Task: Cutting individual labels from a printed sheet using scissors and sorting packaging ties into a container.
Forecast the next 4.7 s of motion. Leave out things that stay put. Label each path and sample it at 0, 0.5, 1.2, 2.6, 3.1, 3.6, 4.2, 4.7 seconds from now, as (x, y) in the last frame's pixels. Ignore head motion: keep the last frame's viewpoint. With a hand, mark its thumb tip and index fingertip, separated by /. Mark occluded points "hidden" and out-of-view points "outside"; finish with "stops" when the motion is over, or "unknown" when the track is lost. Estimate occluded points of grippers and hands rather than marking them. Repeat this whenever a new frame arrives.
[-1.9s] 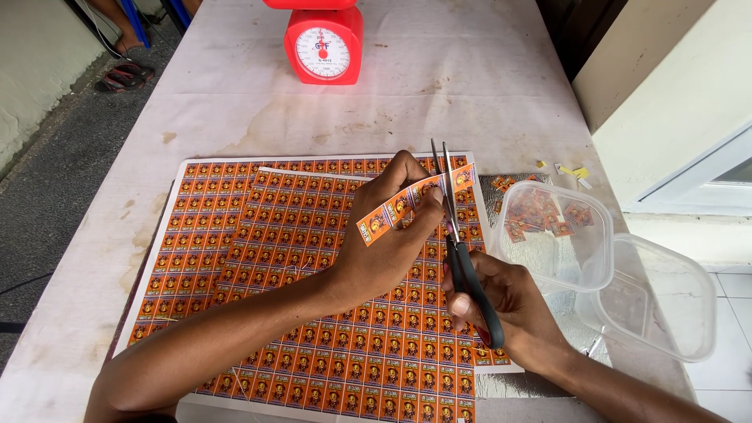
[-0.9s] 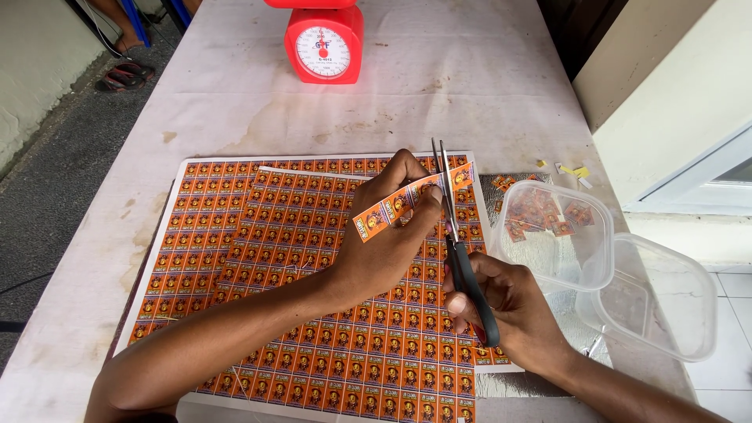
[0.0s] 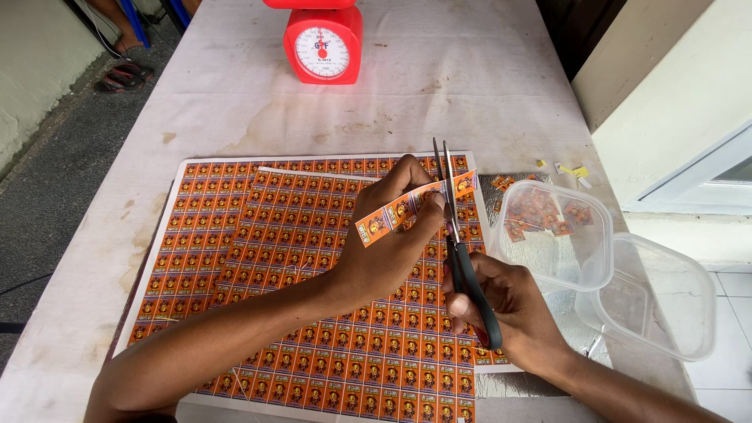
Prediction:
black and red scissors: (456, 249) (455, 249) (458, 251) (456, 249) (482, 236) (476, 299) (411, 344) (408, 345)
strip of orange labels: (404, 208) (405, 209) (409, 215) (406, 214) (393, 199) (309, 102) (396, 241) (397, 255)
left hand: (438, 197)/(420, 211) (437, 197)/(420, 211) (442, 202)/(428, 219) (441, 202)/(427, 218) (438, 181)/(430, 201) (376, 106)/(375, 86) (393, 281)/(399, 278) (445, 236)/(455, 219)
right hand: (450, 301)/(445, 293) (448, 303)/(446, 296) (451, 304)/(444, 293) (447, 304)/(448, 297) (466, 299)/(458, 281) (468, 355)/(481, 333) (454, 357)/(441, 323) (454, 357)/(447, 335)

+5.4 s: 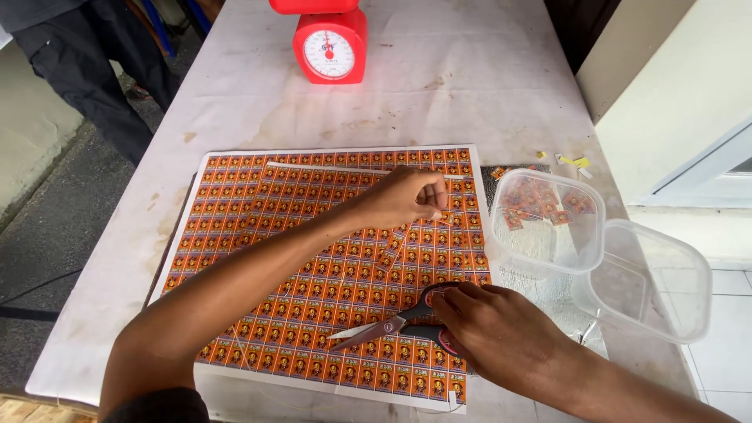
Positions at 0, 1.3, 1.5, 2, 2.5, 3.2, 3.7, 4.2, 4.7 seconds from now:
single orange label: (443, 215) (264, 190) (265, 196) (264, 199) (266, 203) (263, 213) (270, 212) (273, 212) (278, 212)
long thin pale tie: (227, 323) (227, 323) (227, 323) (227, 323) (227, 323) (313, 269) (317, 272) (336, 224) (495, 138)
left hand: (439, 218)/(440, 211) (273, 195)/(280, 189) (268, 200)/(285, 185) (268, 203)/(283, 190) (270, 206)/(283, 195) (272, 215)/(277, 212) (276, 214)/(278, 210) (275, 192)/(291, 169) (502, 108)/(542, 128)
right hand: (443, 334)/(439, 313) (337, 277)/(326, 274) (288, 260)/(284, 252) (274, 305)/(254, 296) (277, 337)/(261, 304) (349, 240)/(337, 246) (348, 254)/(331, 258) (401, 203)/(397, 204) (504, 93)/(505, 96)

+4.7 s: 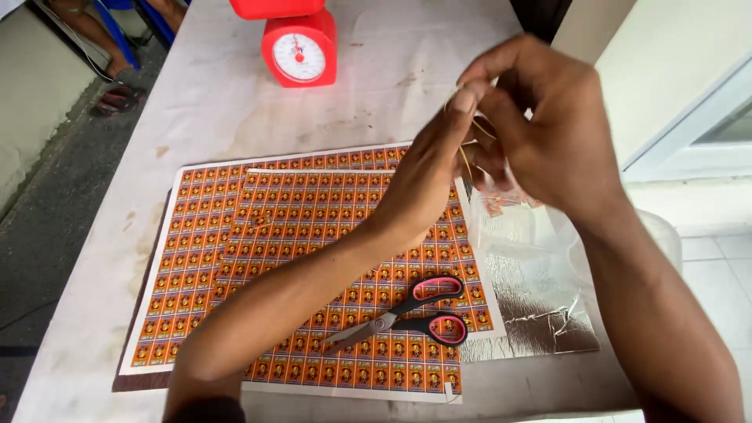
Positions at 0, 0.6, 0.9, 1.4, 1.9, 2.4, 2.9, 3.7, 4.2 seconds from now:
long thin pale tie: (465, 129) (462, 99) (451, 91) (469, 113) (481, 84) (447, 104) (473, 79) (454, 96) (522, 81)
left hand: (470, 99)/(511, 116) (455, 86)/(455, 119) (461, 88)/(460, 108) (470, 91)/(507, 90) (448, 108)/(451, 104) (446, 92)/(457, 94) (423, 64)/(490, 48) (458, 97)/(462, 103) (463, 112)/(487, 55)
right hand: (471, 84)/(472, 88) (465, 88)/(468, 95) (445, 107)/(455, 84) (495, 64)/(493, 78) (551, 40)/(559, 54) (455, 80)/(454, 77) (488, 55)/(491, 49) (470, 76)/(461, 89) (544, 59)/(538, 60)

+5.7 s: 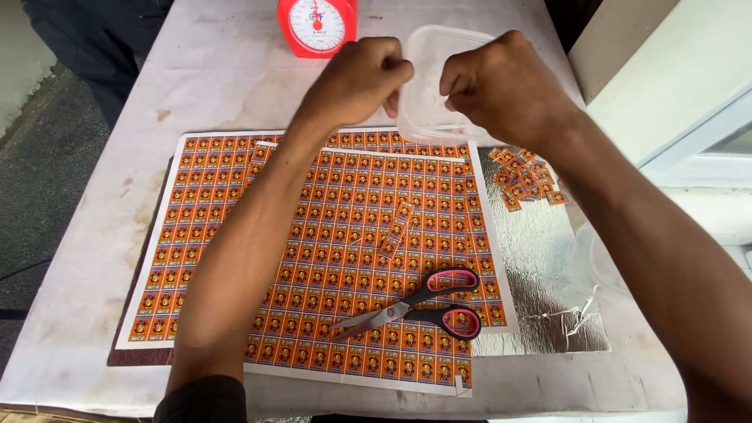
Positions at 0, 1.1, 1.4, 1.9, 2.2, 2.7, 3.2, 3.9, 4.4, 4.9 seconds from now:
clear plastic container: (444, 86) (408, 81) (404, 85) (400, 93) (404, 95) (409, 101) (407, 98) (404, 99) (408, 100) (414, 104)
yellow paper scrap: (574, 142) (574, 142) (574, 142) (569, 147) (500, 146) (388, 144) stops
white paper scrap: (580, 142) (580, 142) (580, 142) (580, 142) (580, 142) (580, 142) (580, 142) (565, 147) (541, 70) (411, 124)
left hand: (402, 74)/(400, 87) (362, 72)/(359, 83) (357, 75)/(354, 84) (357, 82)/(355, 92) (361, 84)/(361, 96) (367, 85)/(365, 95) (363, 86)/(362, 100) (360, 88)/(359, 99) (365, 87)/(364, 99) (370, 87)/(369, 100)
right hand: (460, 94)/(447, 97) (549, 77)/(535, 71) (577, 165)/(556, 130) (581, 142)/(567, 149) (556, 95)/(555, 94) (416, 80)/(397, 81) (572, 154)/(549, 130) (567, 150)/(561, 150) (548, 79)/(550, 81) (429, 79)/(419, 79)

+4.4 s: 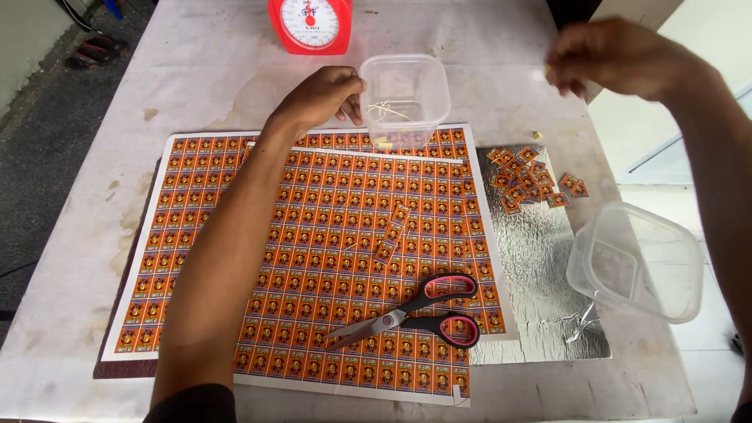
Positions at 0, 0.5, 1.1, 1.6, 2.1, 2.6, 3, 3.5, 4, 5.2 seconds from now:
white paper scrap: (545, 73) (396, 143) stops
small yellow paper scrap: (537, 135) (538, 137) (539, 138) (445, 71) hidden hidden hidden hidden hidden hidden
right hand: (550, 77)/(551, 79) (426, 77)/(416, 78) (538, 144)/(535, 135) (444, 73)/(444, 70) (386, 206)/(346, 187) (357, 242)/(363, 245) (363, 247)/(354, 228) (382, 144)/(373, 149) (366, 233)/(367, 245) (368, 206)/(369, 201)

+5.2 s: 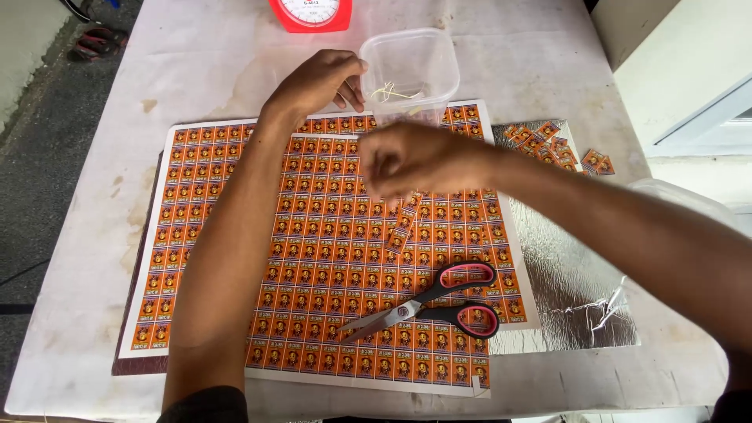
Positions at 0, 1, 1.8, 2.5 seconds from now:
right hand: (373, 196)/(375, 190) (376, 249)/(371, 242) (385, 207)/(381, 199) (418, 65)/(412, 68)

